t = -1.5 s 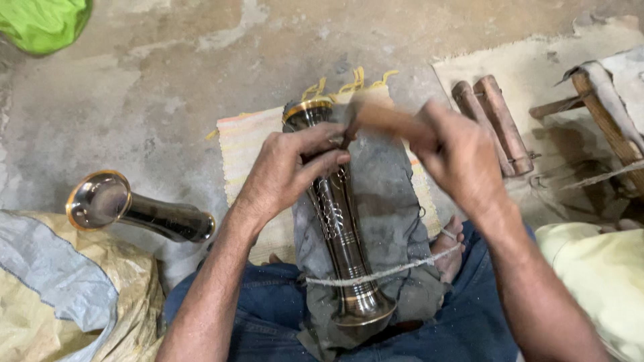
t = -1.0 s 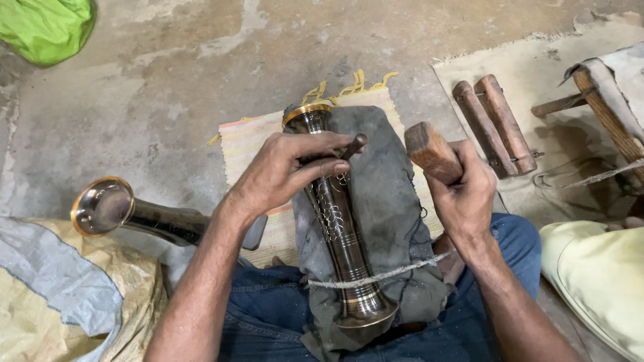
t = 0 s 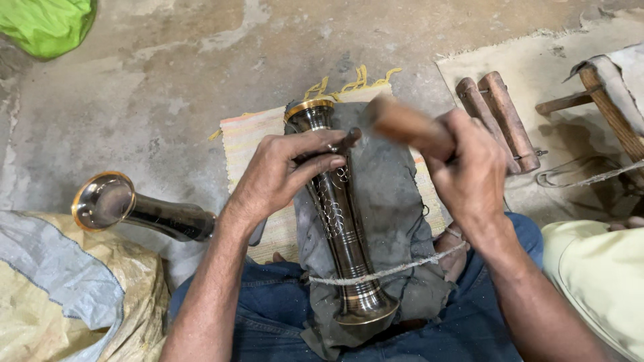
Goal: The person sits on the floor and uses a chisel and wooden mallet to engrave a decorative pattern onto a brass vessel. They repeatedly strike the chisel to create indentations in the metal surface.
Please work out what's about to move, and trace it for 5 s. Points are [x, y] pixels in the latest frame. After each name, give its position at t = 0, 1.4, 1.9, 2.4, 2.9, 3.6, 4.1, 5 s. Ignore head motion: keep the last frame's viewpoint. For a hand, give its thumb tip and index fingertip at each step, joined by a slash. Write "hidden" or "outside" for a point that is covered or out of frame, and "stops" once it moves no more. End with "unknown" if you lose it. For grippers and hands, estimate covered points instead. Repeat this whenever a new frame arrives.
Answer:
wooden mallet stick: [425, 135] [351, 131] [387, 98] [396, 61] [422, 102] [433, 115] [432, 104] [391, 47]
small metal chisel: [343, 145] [282, 162] [310, 138] [318, 134] [349, 123] [365, 132] [360, 125] [302, 129]
left hand: [338, 164]/[340, 136] [297, 164]/[282, 152] [330, 144]/[304, 133] [333, 141]/[310, 126] [358, 139]/[345, 110] [362, 151]/[361, 127] [357, 147]/[356, 116] [321, 134]/[298, 124]
right hand: [427, 142]/[440, 131] [338, 165]/[332, 106] [379, 104]/[376, 80] [395, 79]/[395, 41] [419, 111]/[426, 91] [420, 131]/[437, 114] [414, 129]/[430, 99] [381, 60]/[382, 34]

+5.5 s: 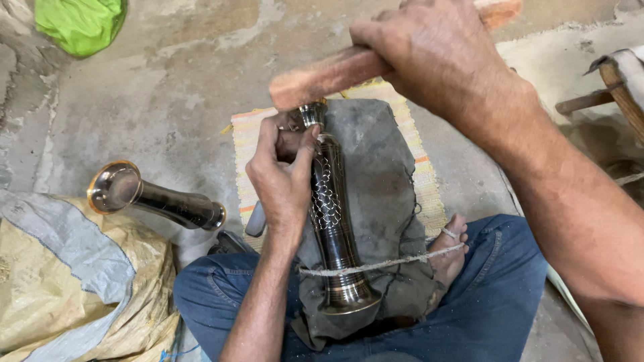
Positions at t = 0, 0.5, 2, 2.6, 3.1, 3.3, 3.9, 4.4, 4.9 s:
wooden mallet stick: [387, 55] [394, 61] [417, 129] [400, 79] [388, 73] [365, 54] [364, 58] [395, 86] [427, 84]
small metal chisel: [296, 123] [317, 111] [354, 135] [326, 111] [278, 122] [276, 126] [286, 115] [321, 110] [328, 119]
left hand: [312, 133]/[295, 122] [325, 129]/[314, 108] [346, 151]/[355, 128] [327, 132]/[319, 104] [293, 131]/[277, 115] [294, 133]/[274, 122] [304, 130]/[286, 112] [325, 132]/[318, 106] [330, 141]/[336, 114]
right hand: [379, 58]/[376, 47] [390, 81]/[410, 62] [415, 140]/[427, 125] [419, 107]/[413, 82] [376, 73]/[375, 62] [353, 61]/[350, 47] [359, 68]/[363, 49] [403, 109]/[409, 87] [409, 107]/[427, 91]

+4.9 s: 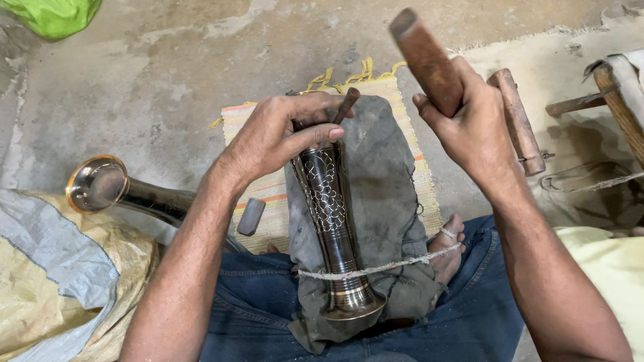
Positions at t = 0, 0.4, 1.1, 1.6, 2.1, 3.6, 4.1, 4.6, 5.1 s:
wooden mallet stick: [438, 78] [456, 112] [377, 46] [314, 50] [334, 109] [419, 99] [441, 141] [439, 145] [400, 58]
small metal chisel: [341, 112] [358, 129] [291, 107] [276, 130] [246, 168] [346, 103] [371, 124] [324, 99] [306, 114]
left hand: [343, 134]/[349, 106] [345, 146]/[355, 117] [306, 121]/[293, 98] [295, 134]/[276, 128] [256, 166]/[246, 158] [348, 123]/[342, 92] [362, 146]/[369, 119] [327, 123]/[319, 94] [318, 125]/[303, 101]
right hand: [418, 102]/[436, 87] [431, 121]/[456, 101] [372, 50]/[372, 31] [330, 30]/[326, 35] [315, 150]/[325, 80] [415, 115]/[425, 95] [417, 160]/[439, 133] [419, 157]/[436, 143] [391, 65]/[390, 44]

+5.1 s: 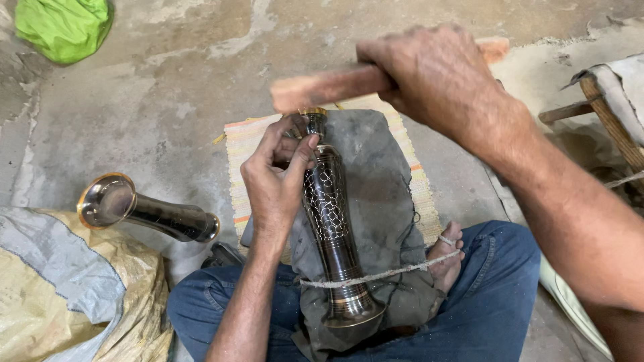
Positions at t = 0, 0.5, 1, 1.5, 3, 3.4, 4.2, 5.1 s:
wooden mallet stick: [387, 76] [376, 65] [395, 76] [433, 146] [390, 94] [347, 67] [369, 66] [428, 173]
small metal chisel: [301, 131] [293, 140] [323, 122] [354, 139] [299, 128] [288, 136] [303, 131] [355, 162]
left hand: [313, 140]/[298, 118] [308, 146]/[287, 134] [327, 143]/[316, 115] [354, 157]/[355, 125] [309, 142]/[300, 117] [300, 143]/[283, 126] [315, 144]/[301, 120] [342, 179]/[354, 152]
right hand: [379, 83]/[378, 64] [365, 58]/[358, 51] [396, 99]/[405, 76] [408, 156]/[426, 149] [384, 103]/[401, 89] [352, 69]/[343, 57] [365, 82]/[369, 58] [411, 175]/[421, 170]

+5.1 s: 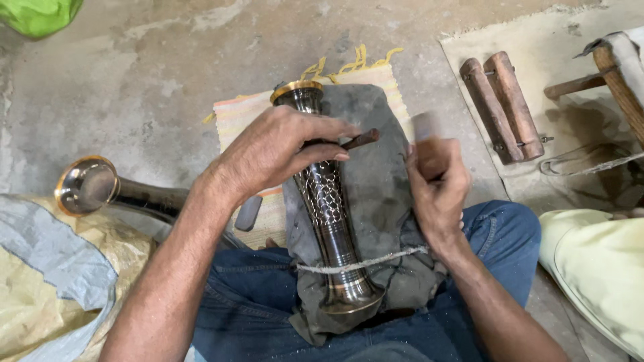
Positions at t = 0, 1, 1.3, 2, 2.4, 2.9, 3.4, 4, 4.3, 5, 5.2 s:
wooden mallet stick: [431, 153] [323, 34] [291, 56] [292, 61] [364, 27] [401, 48] [427, 85] [454, 152] [426, 164] [359, 41] [316, 46]
small metal chisel: [356, 142] [274, 124] [268, 141] [269, 147] [289, 122] [302, 115] [343, 112] [359, 151] [359, 161] [283, 126] [275, 130]
left hand: [343, 160]/[355, 132] [288, 135]/[272, 114] [280, 140]/[265, 138] [285, 143]/[269, 150] [303, 133]/[285, 115] [313, 130]/[296, 108] [341, 139]/[339, 103] [343, 169]/[357, 146] [341, 174]/[358, 154] [296, 137]/[281, 115] [289, 137]/[274, 119]
right hand: [413, 155]/[424, 150] [317, 32]/[311, 26] [347, 38]/[331, 38] [291, 55]/[274, 41] [356, 46]/[352, 10] [386, 55]/[386, 39] [411, 117]/[420, 82] [428, 157]/[445, 149] [430, 160]/[438, 150] [338, 47]/[335, 35] [321, 40]/[321, 36]

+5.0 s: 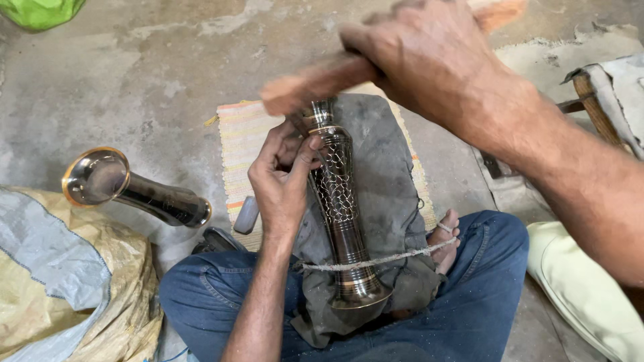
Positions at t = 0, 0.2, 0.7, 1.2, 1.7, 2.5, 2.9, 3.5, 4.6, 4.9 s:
wooden mallet stick: [387, 56] [346, 57] [342, 60] [361, 76] [400, 55] [446, 146] [446, 174] [409, 296] [435, 159] [455, 181]
small metal chisel: [302, 129] [294, 132] [291, 149] [300, 153] [318, 131] [380, 141] [385, 161] [294, 123] [360, 152] [370, 156]
left hand: [315, 140]/[300, 119] [308, 139]/[292, 122] [308, 152]/[291, 153] [314, 152]/[297, 154] [332, 144]/[315, 121] [373, 159]/[381, 128] [372, 177]/[386, 156] [303, 137]/[304, 115] [355, 171]/[365, 146] [362, 175]/[374, 152]
right hand: [367, 60]/[366, 48] [352, 52]/[353, 48] [341, 60]/[333, 49] [368, 76]/[352, 58] [396, 58]/[397, 42] [418, 157]/[436, 141] [427, 178]/[439, 169] [403, 286]/[394, 255] [435, 177]/[450, 135] [431, 174]/[452, 173]

